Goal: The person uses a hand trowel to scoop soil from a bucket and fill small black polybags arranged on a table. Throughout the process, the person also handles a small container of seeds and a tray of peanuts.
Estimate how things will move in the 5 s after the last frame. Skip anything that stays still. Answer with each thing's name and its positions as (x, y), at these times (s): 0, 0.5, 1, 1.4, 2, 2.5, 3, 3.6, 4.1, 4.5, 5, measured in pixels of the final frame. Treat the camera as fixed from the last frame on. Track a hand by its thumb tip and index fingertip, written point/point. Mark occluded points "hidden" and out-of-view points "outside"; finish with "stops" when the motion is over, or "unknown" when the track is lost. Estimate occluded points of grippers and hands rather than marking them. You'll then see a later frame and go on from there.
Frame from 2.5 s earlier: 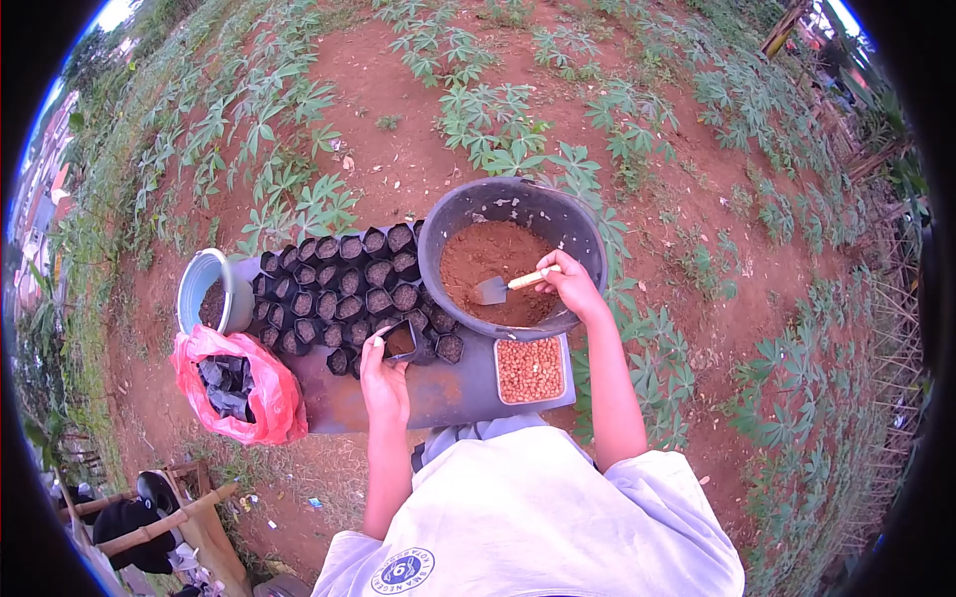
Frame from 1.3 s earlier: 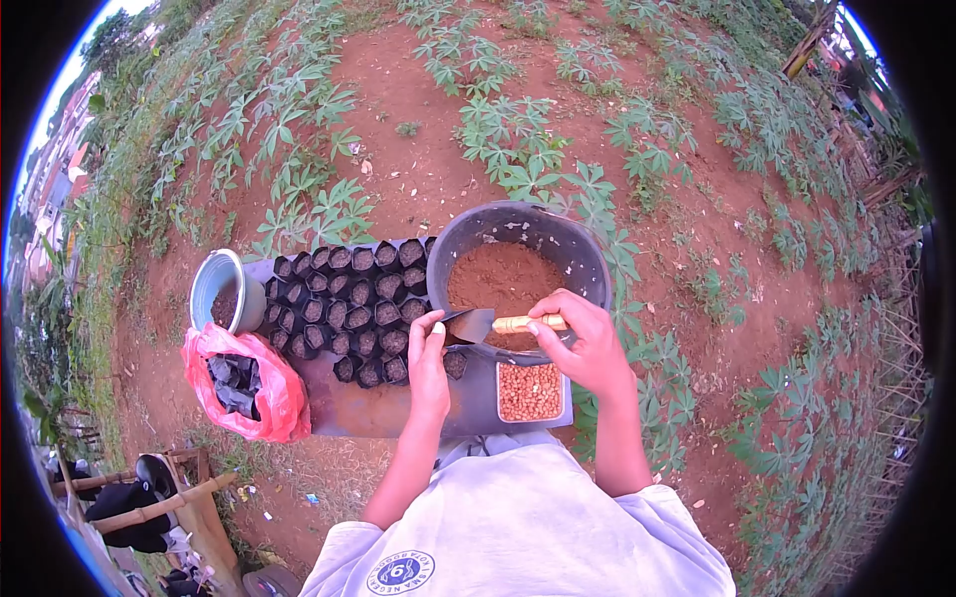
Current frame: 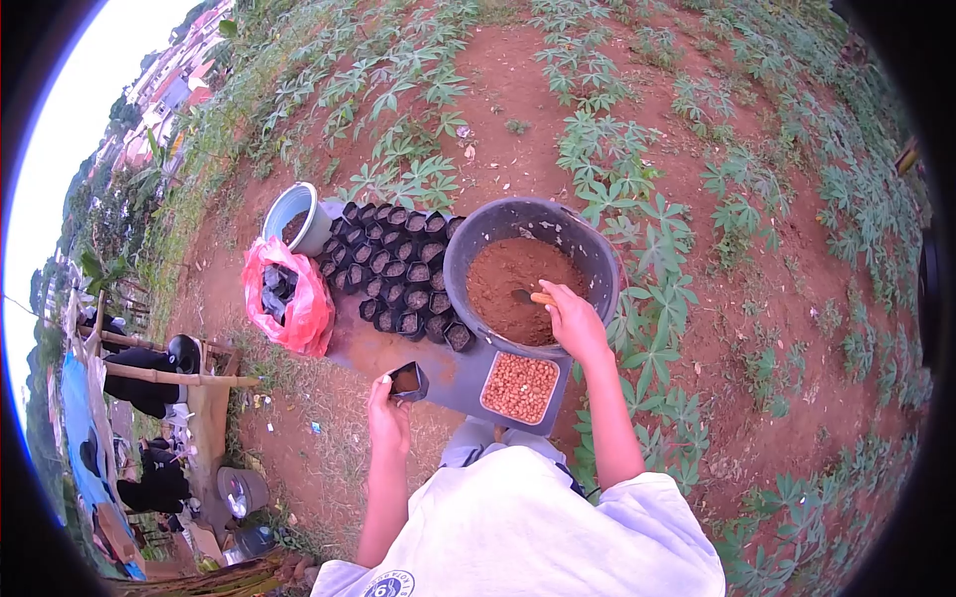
hand trowel with wooden handle: (533, 297) (542, 306) (548, 303) (540, 301) (524, 298) (527, 296) (549, 284) (582, 335) (546, 350) (527, 353) (511, 338)
small black polybag: (406, 382) (443, 365) (446, 347) (434, 307) (407, 273) (401, 276) (422, 296) (505, 338) (502, 350) (502, 355) (493, 341)
left hand: (385, 378)/(394, 371) (421, 358)/(432, 353) (423, 340)/(435, 333) (413, 295)/(428, 289) (391, 261)/(406, 258) (383, 263)/(397, 261) (401, 283)/(416, 278) (489, 323)/(506, 318) (488, 338)/(503, 332) (485, 337)/(507, 332) (476, 328)/(497, 319)
right hand: (551, 308)/(546, 284) (559, 306)/(556, 293) (560, 299)/(560, 290) (557, 297)/(558, 289) (548, 292)/(549, 288) (555, 285)/(554, 284) (588, 278)/(586, 275) (638, 331)/(635, 321) (585, 348)/(585, 330) (556, 365)/(552, 343) (543, 350)/(539, 328)

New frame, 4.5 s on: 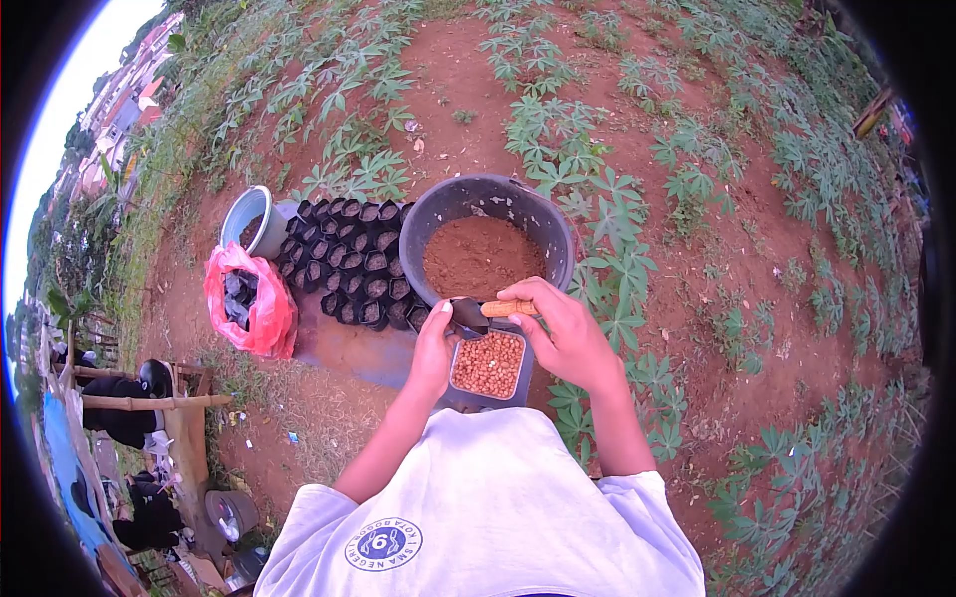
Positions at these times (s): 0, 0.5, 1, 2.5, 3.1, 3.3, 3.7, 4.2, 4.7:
hand trowel with wooden handle: (487, 309) (469, 297) (439, 269) (480, 276) (478, 276) (476, 278) (472, 278) (472, 272) (470, 270)
small black polybag: (465, 322) (454, 310) (425, 287) (356, 283) (348, 285) (347, 283) (338, 287) (328, 284) (330, 288)
left hand: (445, 306)/(467, 300) (436, 299)/(456, 289) (408, 275)/(430, 269) (337, 273)/(358, 270) (330, 275)/(350, 272) (330, 274)/(351, 270) (321, 277)/(340, 273) (310, 276)/(330, 270) (312, 279)/(329, 271)
right hand: (518, 318)/(511, 296) (503, 305)/(496, 283) (477, 266)/(475, 253) (501, 279)/(504, 276) (503, 279)/(505, 272) (502, 279)/(503, 272) (501, 276)/(502, 267) (505, 268)/(505, 261) (493, 268)/(495, 262)

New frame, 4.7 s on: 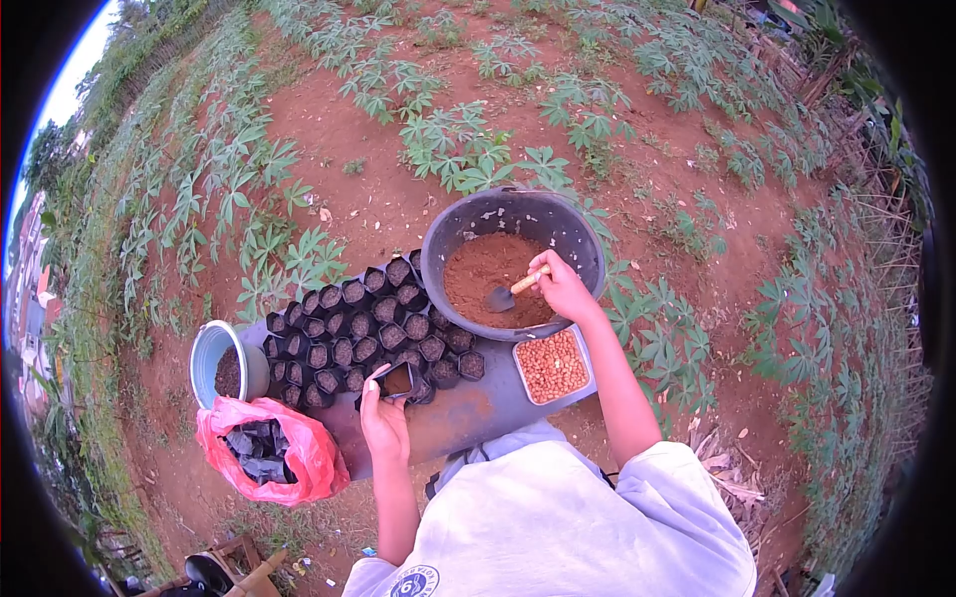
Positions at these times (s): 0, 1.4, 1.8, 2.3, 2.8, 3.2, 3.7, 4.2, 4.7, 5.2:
hand trowel with wooden handle: (514, 288) (503, 280) (512, 277) (523, 281) (518, 276) (528, 255) (559, 234) (560, 268) (544, 289) (544, 302)
small black polybag: (396, 382) (439, 350) (435, 344) (443, 333) (437, 345) (437, 341) (468, 319) (488, 306) (501, 314) (509, 325)
left hand: (372, 384)/(382, 366) (416, 350)/(424, 333) (410, 348)/(418, 329) (419, 335)/(428, 318) (413, 350)/(419, 331) (412, 347)/(422, 330) (440, 323)/(450, 307) (470, 307)/(475, 290) (483, 319)/(485, 301) (488, 323)/(488, 300)
right hand: (536, 275)/(534, 269) (516, 270)/(516, 263) (528, 266)/(527, 263) (542, 273)/(540, 267) (539, 268)/(539, 263) (557, 248)/(548, 244) (598, 222)/(588, 219) (600, 253)/(592, 245) (578, 284)/(573, 267) (565, 311)/(564, 292)

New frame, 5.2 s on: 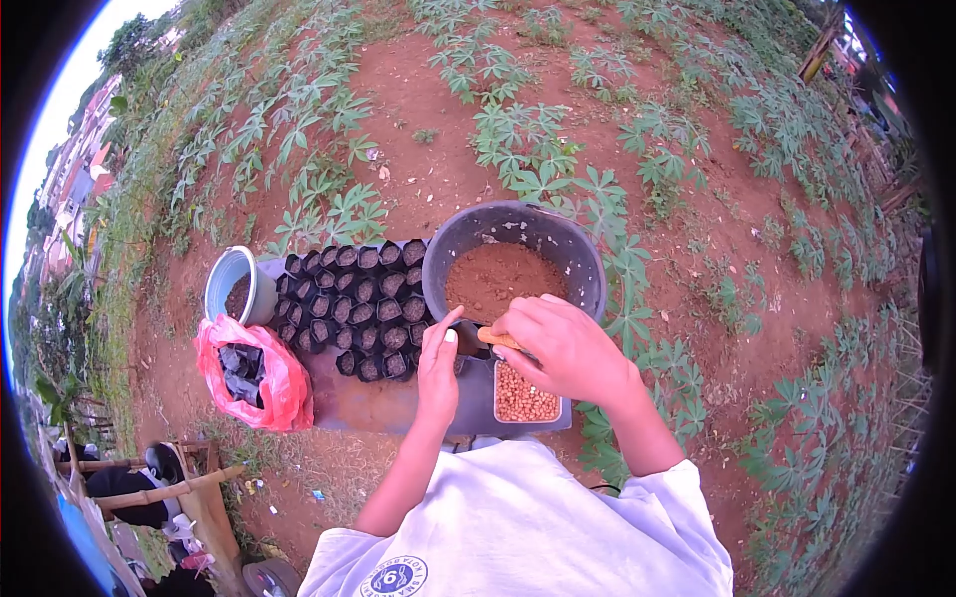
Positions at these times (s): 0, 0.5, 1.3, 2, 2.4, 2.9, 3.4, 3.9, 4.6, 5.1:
hand trowel with wooden handle: (484, 336) (414, 354) (450, 312) (496, 308) (506, 305) (520, 308) (510, 306) (508, 306) (509, 316) (508, 304)
small black polybag: (469, 342) (424, 356) (390, 342) (412, 340) (422, 347) (425, 355) (411, 353) (394, 333) (374, 337) (376, 338)
left hand: (448, 333)/(460, 311) (403, 345)/(420, 326) (370, 330)/(393, 316) (390, 331)/(406, 319) (399, 341)/(413, 327) (400, 349)/(415, 336) (385, 346)/(401, 332) (370, 325)/(390, 314) (351, 329)/(372, 318) (354, 331)/(374, 319)
right hand: (503, 351)/(508, 333) (432, 370)/(432, 357) (491, 347)/(494, 322) (519, 320)/(517, 305) (532, 309)/(535, 300) (548, 306)/(551, 301) (539, 302)/(539, 295) (538, 304)/(537, 296) (538, 312)/(540, 310) (540, 307)/(539, 304)

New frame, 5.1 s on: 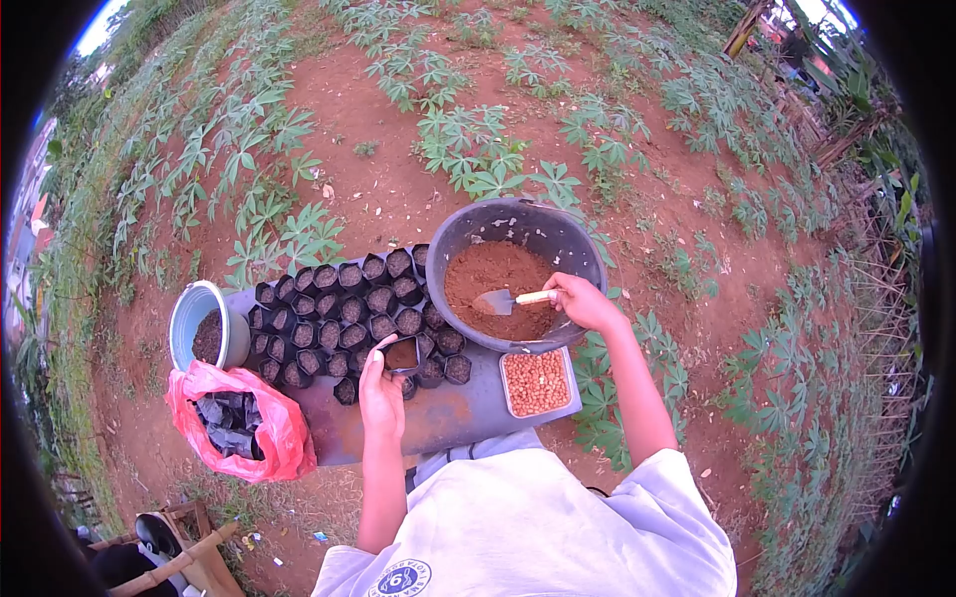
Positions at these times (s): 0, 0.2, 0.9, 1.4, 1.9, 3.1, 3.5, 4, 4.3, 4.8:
hand trowel with wooden handle: (518, 298) (523, 293) (518, 319) (504, 346) (517, 339) (516, 299) (513, 299) (521, 290) (522, 298) (521, 303)
small black polybag: (400, 355) (401, 352) (442, 336) (461, 346) (427, 359) (395, 363) (395, 361) (395, 362) (401, 362) (391, 367)
left hand: (377, 351)/(393, 335) (376, 348)/(392, 331) (420, 332)/(433, 312) (441, 344)/(455, 326) (404, 357)/(417, 339) (372, 361)/(386, 348) (372, 359)/(384, 344) (372, 360)/(386, 345) (378, 361)/(392, 346) (368, 364)/(381, 348)
right hand: (551, 296)/(549, 293) (559, 290)/(555, 290) (568, 310)/(563, 305) (534, 353)/(538, 338) (555, 337)/(559, 331) (545, 299)/(546, 290) (541, 290)/(542, 283) (547, 286)/(547, 279) stops

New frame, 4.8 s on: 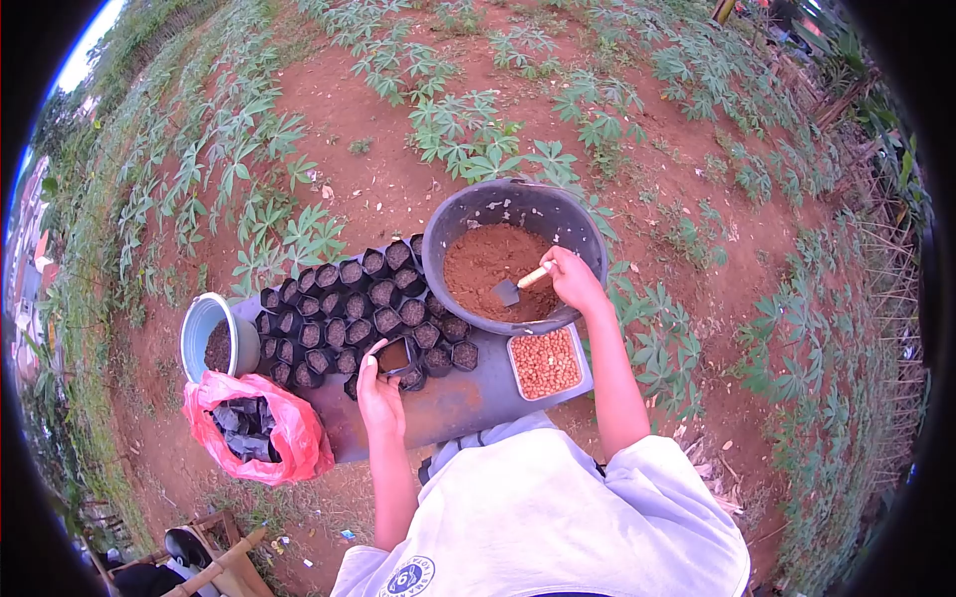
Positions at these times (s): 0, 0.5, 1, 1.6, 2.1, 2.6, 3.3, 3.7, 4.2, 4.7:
hand trowel with wooden handle: (521, 284) (522, 278) (520, 269) (587, 249) (609, 292) (631, 314) (614, 262) (575, 274) (522, 279) (510, 276)
small black polybag: (393, 358) (387, 356) (401, 337) (514, 297) (547, 317) (562, 333) (516, 368) (486, 355) (410, 347) (395, 356)
left hand: (370, 357)/(383, 340) (363, 356)/(376, 338) (375, 335)/(390, 318) (493, 296)/(500, 278) (532, 321)/(531, 303) (548, 336)/(549, 315) (497, 379)/(499, 354) (460, 361)/(466, 337) (386, 349)/(398, 329) (371, 355)/(387, 337)
right hand: (548, 263)/(548, 263) (548, 261)/(549, 261) (553, 252)/(550, 253) (630, 223)/(622, 223) (637, 269)/(635, 262) (645, 305)/(649, 289) (650, 249)/(641, 245) (611, 278)/(607, 262) (551, 284)/(551, 270) (540, 278)/(541, 266)

